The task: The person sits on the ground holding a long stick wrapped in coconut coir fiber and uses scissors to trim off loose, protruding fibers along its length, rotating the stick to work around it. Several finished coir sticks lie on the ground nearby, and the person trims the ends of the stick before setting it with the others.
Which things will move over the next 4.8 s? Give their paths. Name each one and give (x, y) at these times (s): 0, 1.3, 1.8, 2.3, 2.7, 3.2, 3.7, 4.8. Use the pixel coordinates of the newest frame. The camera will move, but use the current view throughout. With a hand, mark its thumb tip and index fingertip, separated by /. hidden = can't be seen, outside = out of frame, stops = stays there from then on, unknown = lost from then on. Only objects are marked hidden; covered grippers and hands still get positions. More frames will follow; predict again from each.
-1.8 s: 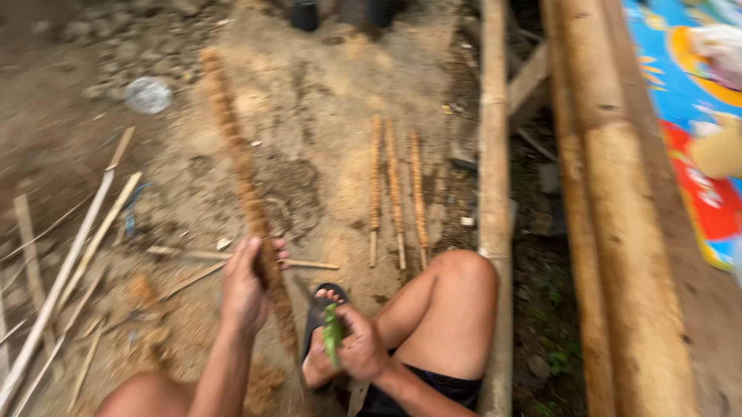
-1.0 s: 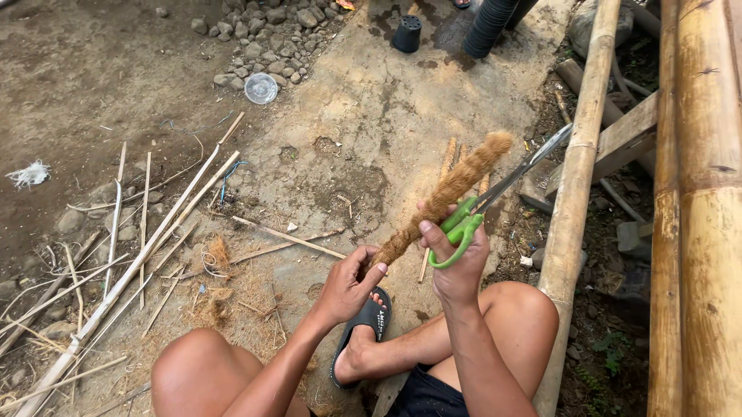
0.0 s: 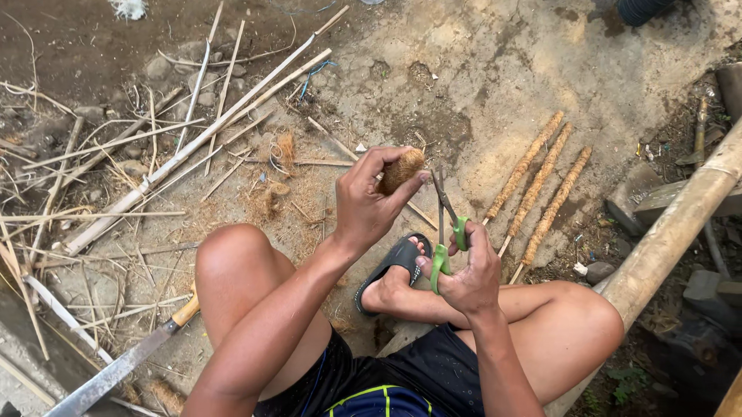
coir-wrapped stick: (397, 177) (409, 180) (414, 187) (412, 185) (415, 187) (414, 184) (418, 183) (360, 144)
green-handled scissors: (445, 226) (456, 228) (453, 232) (452, 239) (446, 239) (457, 238) (444, 241) (442, 235)
left hand: (423, 178)/(408, 152) (434, 185)/(423, 156) (440, 194)/(435, 162) (425, 192)/(432, 160) (420, 196)/(433, 166) (412, 197)/(432, 163) (411, 190)/(424, 171) (375, 131)/(354, 111)
right hand: (419, 258)/(458, 231) (433, 260)/(462, 239) (433, 265)/(453, 246) (433, 281)/(450, 250) (426, 282)/(443, 248) (436, 272)/(450, 252) (419, 279)/(438, 244) (430, 256)/(427, 259)

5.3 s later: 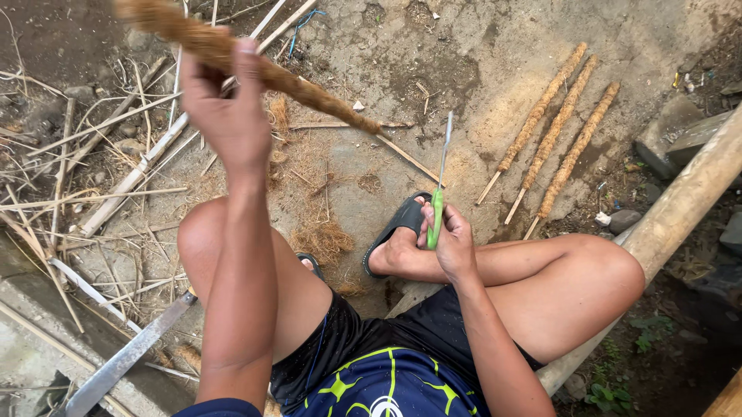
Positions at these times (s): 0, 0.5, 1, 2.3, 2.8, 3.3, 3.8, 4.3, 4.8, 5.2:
coir-wrapped stick: (257, 70) (174, 80) (205, 78) (335, 121) (353, 114) (366, 114) (370, 116) (377, 117) (382, 113) (382, 111)
green-handled scissors: (439, 188) (421, 167) (466, 173) (570, 89) (432, 134) (439, 132) (449, 147) (448, 136) (447, 130) (451, 119)
left hand: (246, 44)/(233, 34) (130, 62)/(127, 60) (97, 59)/(116, 73) (381, 106)/(376, 81) (382, 103)/(373, 81) (392, 117)/(381, 91) (396, 125)/(377, 97) (405, 124)/(381, 100) (408, 120)/(383, 98) (407, 116)/(380, 88)
right hand: (429, 208)/(422, 208) (401, 184)/(402, 186) (436, 186)/(447, 181) (510, 107)/(538, 105) (410, 164)/(445, 145) (421, 158)/(453, 144) (423, 170)/(455, 154) (427, 162)/(468, 146) (434, 160)/(475, 146) (443, 144)/(479, 133)

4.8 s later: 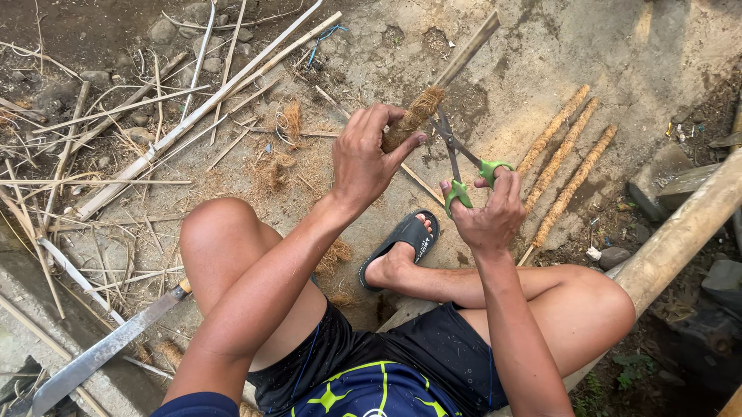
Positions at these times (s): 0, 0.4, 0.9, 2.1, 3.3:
coir-wrapped stick: (400, 131) (401, 130) (399, 167) (396, 201) (398, 203)
left hand: (424, 140)/(402, 117) (424, 137)/(401, 108) (425, 132)/(406, 100) (420, 147)/(401, 128) (412, 148)/(403, 123)
right hand: (443, 181)/(485, 172) (453, 166)/(488, 160) (445, 179)/(491, 160) (444, 189)/(486, 170) (436, 189)/(480, 162)

